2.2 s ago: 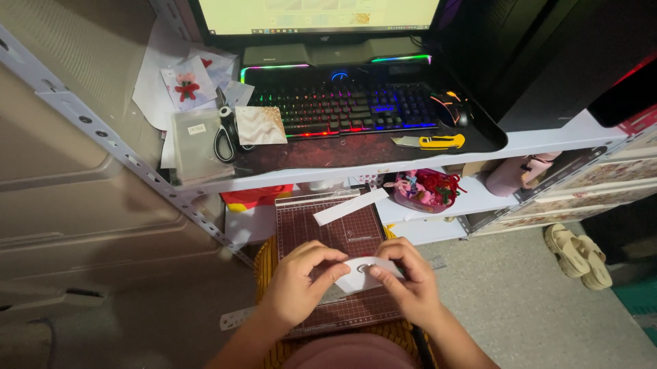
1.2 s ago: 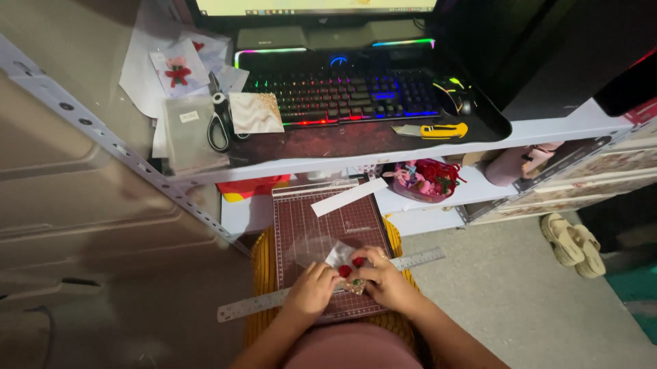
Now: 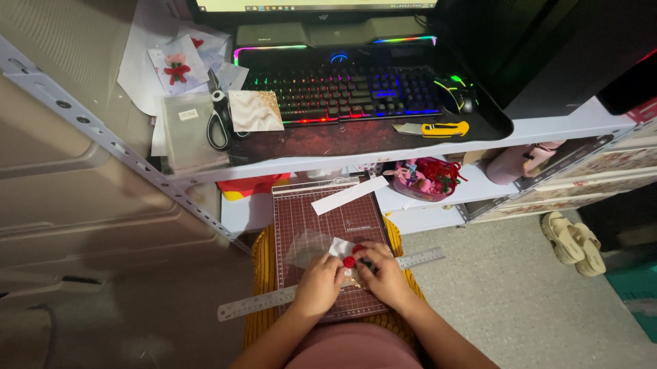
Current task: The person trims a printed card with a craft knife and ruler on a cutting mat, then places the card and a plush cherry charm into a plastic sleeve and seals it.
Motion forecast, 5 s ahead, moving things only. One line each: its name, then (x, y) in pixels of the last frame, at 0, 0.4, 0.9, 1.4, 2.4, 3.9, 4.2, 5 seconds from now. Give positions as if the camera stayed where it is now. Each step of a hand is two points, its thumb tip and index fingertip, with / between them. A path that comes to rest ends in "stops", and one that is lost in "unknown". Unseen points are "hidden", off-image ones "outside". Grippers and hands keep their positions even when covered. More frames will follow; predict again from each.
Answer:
clear plastic sleeve with printed card and plush cherry charm: (346, 258) (347, 258) (347, 257) (347, 257) (351, 256) (356, 245) stops
left hand: (343, 271)/(341, 271) (339, 267)/(339, 270) (339, 267)/(338, 269) (343, 269)/(340, 269) (348, 257)/(347, 240) (355, 246)/(350, 228) stops
right hand: (358, 266)/(354, 258) (354, 268)/(353, 261) (354, 270)/(356, 265) (351, 273)/(350, 260) (366, 258)/(360, 243) (362, 251)/(364, 243) (361, 251)/(366, 243) (365, 246)/(366, 246)

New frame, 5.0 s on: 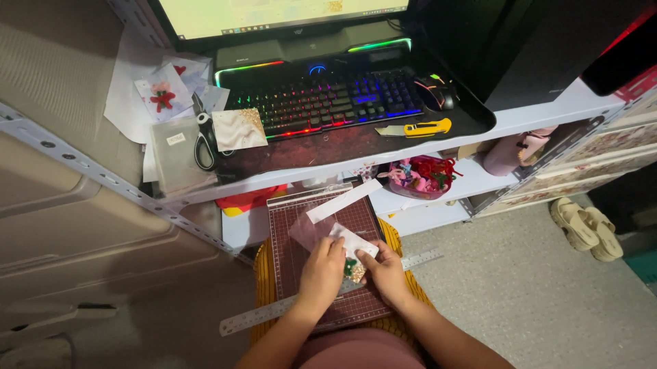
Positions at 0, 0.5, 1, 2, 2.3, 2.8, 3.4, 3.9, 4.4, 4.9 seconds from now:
clear plastic sleeve with printed card and plush cherry charm: (350, 252) (349, 254) (348, 257) (346, 256) (338, 250) (334, 247) (345, 243) (331, 240) (349, 274) (342, 273)
left hand: (344, 253)/(343, 237) (344, 242)/(347, 236) (344, 248)/(343, 242) (348, 259)/(349, 246) (352, 267)/(354, 247) (353, 267)/(352, 239) (343, 247)/(336, 223) (338, 256)/(331, 218) (345, 283)/(346, 251) (335, 270)/(333, 261)
right hand: (358, 253)/(359, 252) (360, 250)/(360, 249) (342, 267)/(359, 237) (348, 259)/(350, 248) (352, 255)/(353, 246) (352, 256)/(353, 243) (346, 270)/(357, 227) (353, 252)/(349, 246) (358, 244)/(355, 240) (360, 249)/(357, 246)

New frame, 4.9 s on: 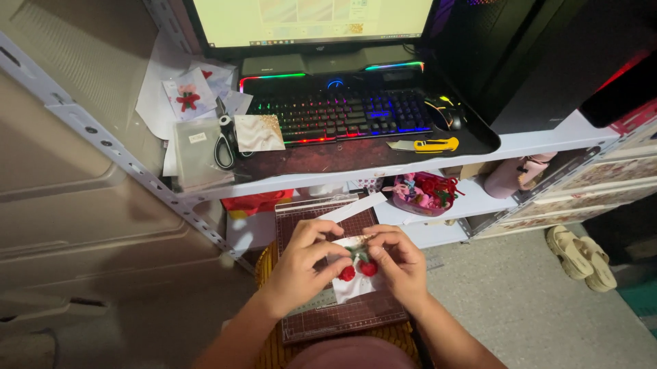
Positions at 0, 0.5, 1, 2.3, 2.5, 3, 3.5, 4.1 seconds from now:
clear plastic sleeve with printed card and plush cherry charm: (356, 270) (364, 282) (361, 288) (320, 266) (333, 258) (339, 265) (346, 269) (347, 270)
left hand: (352, 266)/(350, 257) (353, 253)/(349, 249) (347, 249)/(344, 248) (305, 241)/(340, 239) (296, 237)/(339, 245) (334, 271)/(335, 233) (345, 272)/(352, 239) (345, 274)/(355, 242)
right hand: (374, 249)/(371, 245) (384, 246)/(380, 244) (382, 250)/(380, 246) (347, 245)/(343, 229) (358, 240)/(358, 224) (360, 252)/(360, 243) (364, 256)/(366, 254) (370, 252)/(370, 243)

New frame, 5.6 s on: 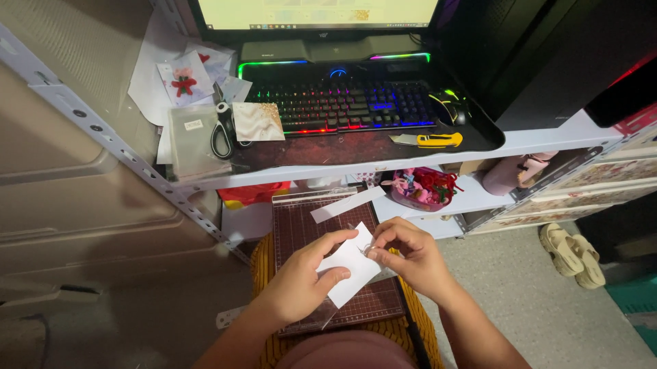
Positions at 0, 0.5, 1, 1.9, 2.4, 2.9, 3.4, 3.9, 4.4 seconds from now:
clear plastic sleeve with printed card and plush cherry charm: (348, 265) (351, 264) (351, 263) (354, 260) (352, 261) (359, 272) (358, 275) (356, 278) (361, 260)
left hand: (346, 271)/(356, 235) (348, 272)/(359, 233) (349, 270)/(360, 234) (353, 268)/(356, 232) (348, 266)/(355, 233) (354, 271)/(357, 244) (353, 272)/(359, 255) (354, 270)/(354, 269) (372, 293)/(355, 244)

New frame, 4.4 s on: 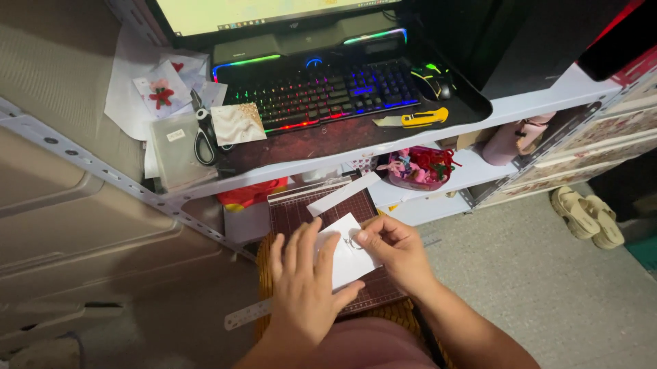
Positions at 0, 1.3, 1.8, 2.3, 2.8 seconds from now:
left hand: (362, 282)/(336, 236) (365, 279)/(342, 258) (365, 280)/(343, 260) (365, 279)/(348, 259) (366, 278)/(348, 257)
right hand: (359, 233)/(365, 244) (361, 258)/(360, 237) (359, 263)/(360, 235) (359, 256)/(365, 236) (357, 253)/(358, 247)

